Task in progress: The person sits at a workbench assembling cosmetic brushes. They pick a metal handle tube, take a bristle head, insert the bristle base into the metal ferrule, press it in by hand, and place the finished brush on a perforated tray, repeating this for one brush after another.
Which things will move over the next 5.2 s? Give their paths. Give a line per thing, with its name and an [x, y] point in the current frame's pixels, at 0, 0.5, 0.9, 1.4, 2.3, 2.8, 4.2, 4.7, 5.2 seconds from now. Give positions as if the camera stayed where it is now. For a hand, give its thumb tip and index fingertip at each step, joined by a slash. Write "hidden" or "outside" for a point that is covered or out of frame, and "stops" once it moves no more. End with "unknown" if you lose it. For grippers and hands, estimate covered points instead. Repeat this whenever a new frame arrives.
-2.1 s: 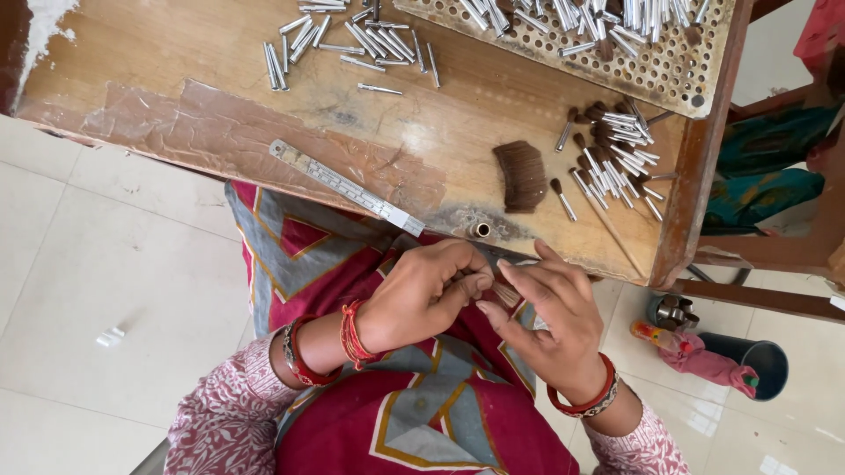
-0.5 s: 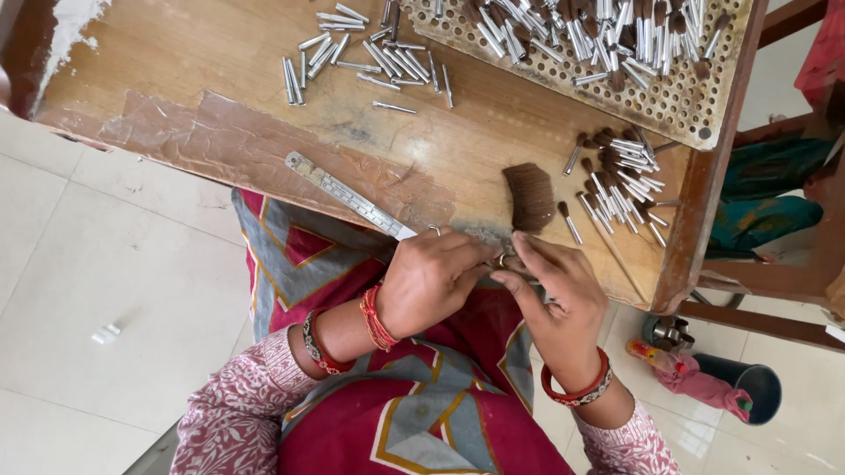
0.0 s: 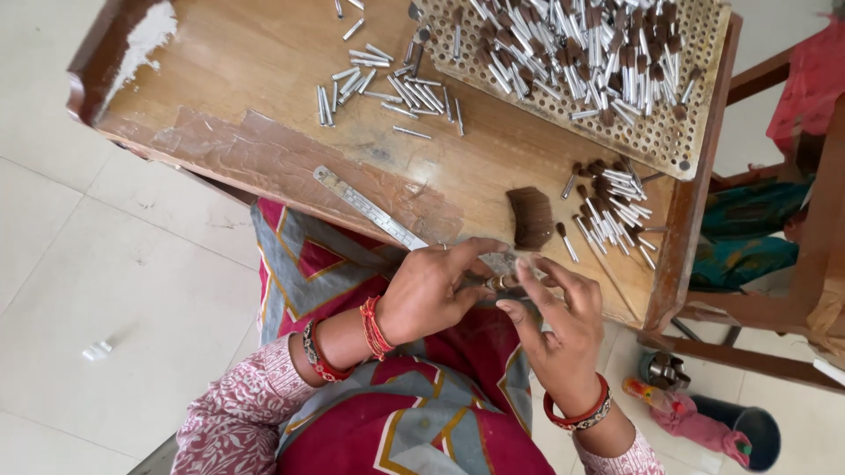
small brass shaping cup: [500, 282] [495, 259] [500, 264] [496, 266] [503, 268] stops
small tuft of brown bristles: hidden hidden hidden hidden hidden hidden [509, 299] [505, 305] [508, 323]
left hand: [482, 292]/[498, 243] [421, 270]/[432, 248] [380, 247]/[383, 231] [470, 299]/[466, 260] [499, 295]/[486, 268] [486, 287]/[481, 270] [495, 291]/[509, 303] [496, 304]/[501, 309] [492, 316]/[492, 318]
right hand: [503, 301]/[521, 264] [491, 274]/[500, 257] [489, 274]/[500, 258] [496, 278]/[502, 265] [504, 284]/[505, 262] [500, 288]/[505, 268] [523, 303]/[520, 294] [521, 313]/[517, 301] [501, 334]/[512, 301]

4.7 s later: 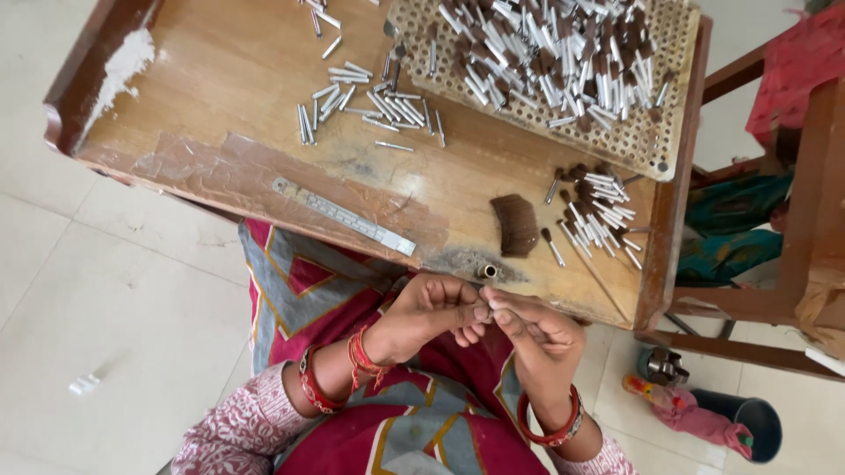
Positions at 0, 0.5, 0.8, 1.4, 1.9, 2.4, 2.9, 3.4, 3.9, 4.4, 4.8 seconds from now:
silver metal ferrule tube: hidden hidden hidden hidden hidden [473, 264] [488, 309] [489, 315] [481, 325] [473, 308] [474, 310]
small tuft of brown bristles: [487, 311] [491, 329] [477, 332] [497, 327] [495, 316] [494, 307] [498, 313] [496, 320] hidden hidden hidden
left hand: [478, 311]/[484, 316] [475, 323]/[475, 325] [472, 327]/[471, 331] [424, 249]/[429, 237] [394, 130]/[400, 120] [461, 279]/[491, 241] [472, 295]/[475, 293] [475, 301]/[477, 299] [464, 308]/[471, 306] [462, 301]/[463, 295] [462, 305]/[464, 296]
right hand: [503, 319]/[498, 307] [485, 341]/[493, 307] [481, 340]/[480, 315] [500, 332]/[500, 318] [510, 319]/[509, 312] [497, 315]/[489, 300] [507, 318]/[510, 312] [502, 316]/[504, 308] [491, 329]/[494, 321] [485, 317]/[487, 303] [483, 323]/[486, 300]

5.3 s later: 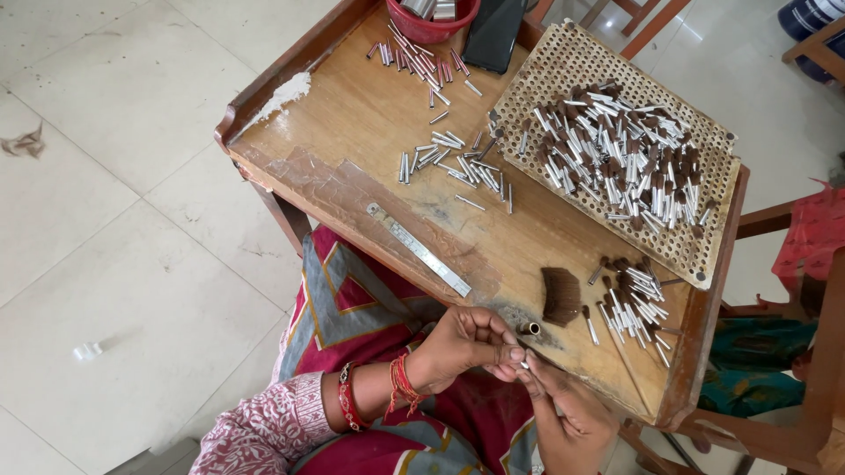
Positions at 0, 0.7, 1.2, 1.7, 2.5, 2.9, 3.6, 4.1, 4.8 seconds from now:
thin wooden stick: [630, 373] [630, 373] [630, 373] [630, 373] [630, 373] [613, 380] [561, 383] [632, 365] [644, 376]
silver metal ferrule tube: [522, 363] [526, 361] [530, 362] [529, 357] [531, 344] [511, 298] [534, 324] [501, 318] [546, 352]
small tuft of brown bristles: hidden hidden hidden hidden [516, 329] [497, 284] [521, 304] hidden hidden
left hand: [513, 353]/[514, 345] [514, 358]/[515, 348] [515, 358]/[517, 350] [513, 351]/[517, 343] [520, 348]/[527, 337] [501, 298]/[502, 288] [523, 324]/[524, 316] [527, 333]/[532, 320] [534, 362]/[535, 346]
right hand: [529, 376]/[537, 353] [535, 377]/[546, 352] [533, 375]/[548, 352] [517, 384]/[551, 353] [573, 363]/[589, 347] [611, 373]/[621, 350] [559, 383]/[563, 358] [631, 360]/[635, 348] [547, 355]/[552, 348]

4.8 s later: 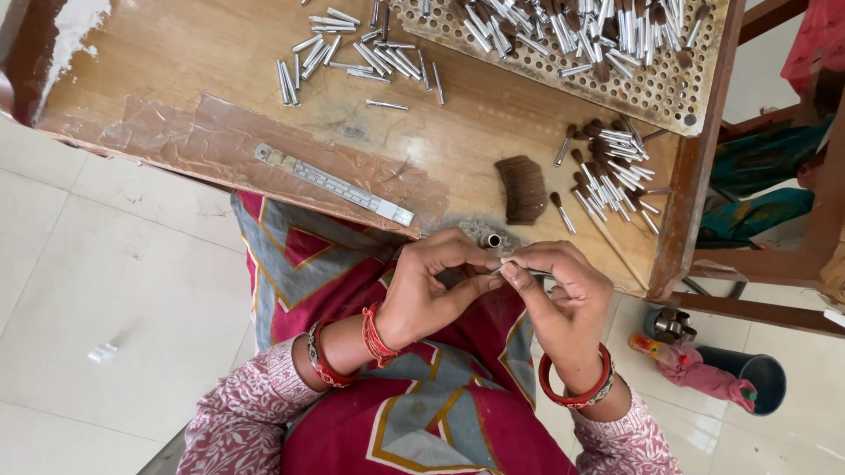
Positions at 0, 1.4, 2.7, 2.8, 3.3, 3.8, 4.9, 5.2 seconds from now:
steel ruler: [333, 183] [334, 192] [339, 163] stops
silver metal ferrule tube: [508, 267] [429, 258] [605, 197] hidden hidden hidden hidden hidden
small tuft of brown bristles: hidden hidden hidden hidden hidden [541, 232] [522, 245] [509, 255]
left hand: [496, 281]/[493, 265] [378, 257]/[382, 214] [503, 187]/[506, 143] [529, 186]/[531, 142] [530, 205]/[543, 175] [530, 222]/[567, 144] [470, 205]/[472, 153] [486, 266]/[483, 247]
right hand: [510, 270]/[514, 261] [439, 270]/[437, 250] [602, 214]/[603, 190] [577, 242]/[561, 217] [562, 255]/[539, 224] [538, 245]/[540, 235] [532, 262]/[523, 242] [523, 272]/[522, 257]

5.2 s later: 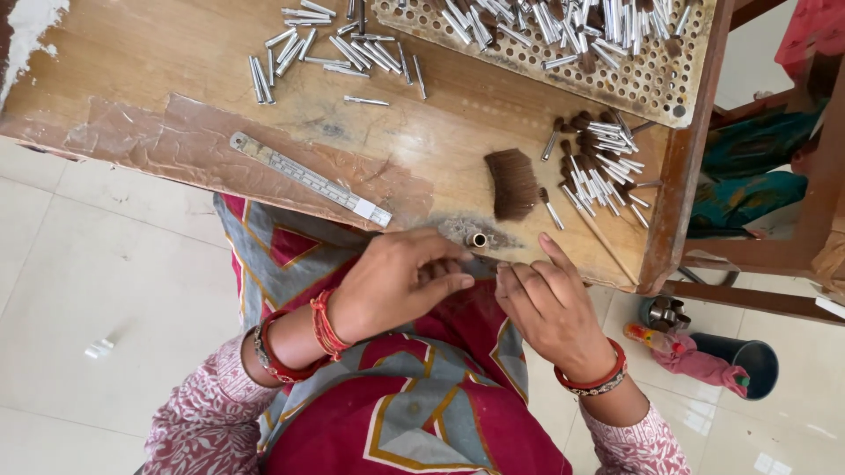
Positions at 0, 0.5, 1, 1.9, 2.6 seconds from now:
small brass shaping cup: [478, 240] [478, 240] [478, 240] [489, 254] [495, 261]
small tuft of brown bristles: [488, 264] [498, 299] [473, 281] [480, 254] hidden
left hand: [464, 277]/[461, 257] [482, 299]/[479, 295] [469, 288]/[472, 286] [469, 261]/[482, 244] [475, 279]/[484, 225]
right hand: [503, 280]/[502, 265] [492, 307]/[497, 285] [514, 301]/[515, 290] [489, 267]/[499, 237] [494, 283]/[515, 239]

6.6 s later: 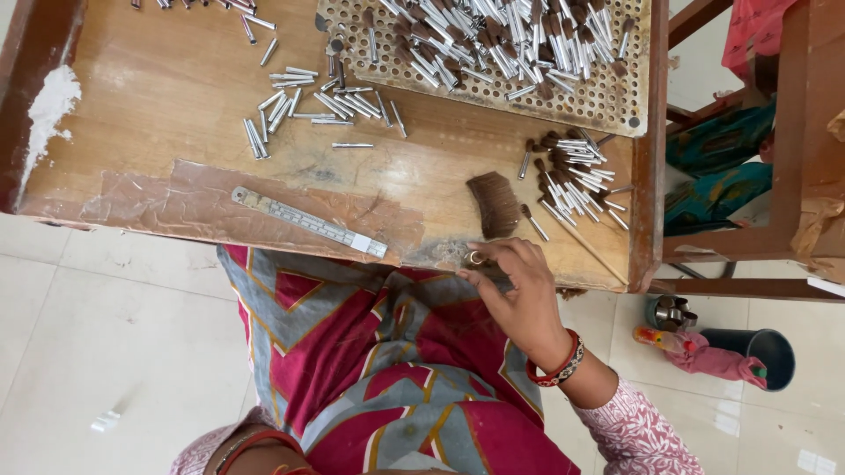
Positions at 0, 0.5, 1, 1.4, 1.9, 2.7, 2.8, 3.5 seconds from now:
small tuft of brown bristles: hidden hidden [486, 254] [492, 296] [486, 310] [486, 314] [484, 316] [466, 306]
right hand: [470, 274]/[474, 245] [475, 267]/[477, 243] [495, 262]/[494, 254] [502, 299]/[500, 285] [500, 309]/[500, 298] [482, 324]/[482, 286] [479, 325]/[478, 291] [481, 312]/[480, 297]

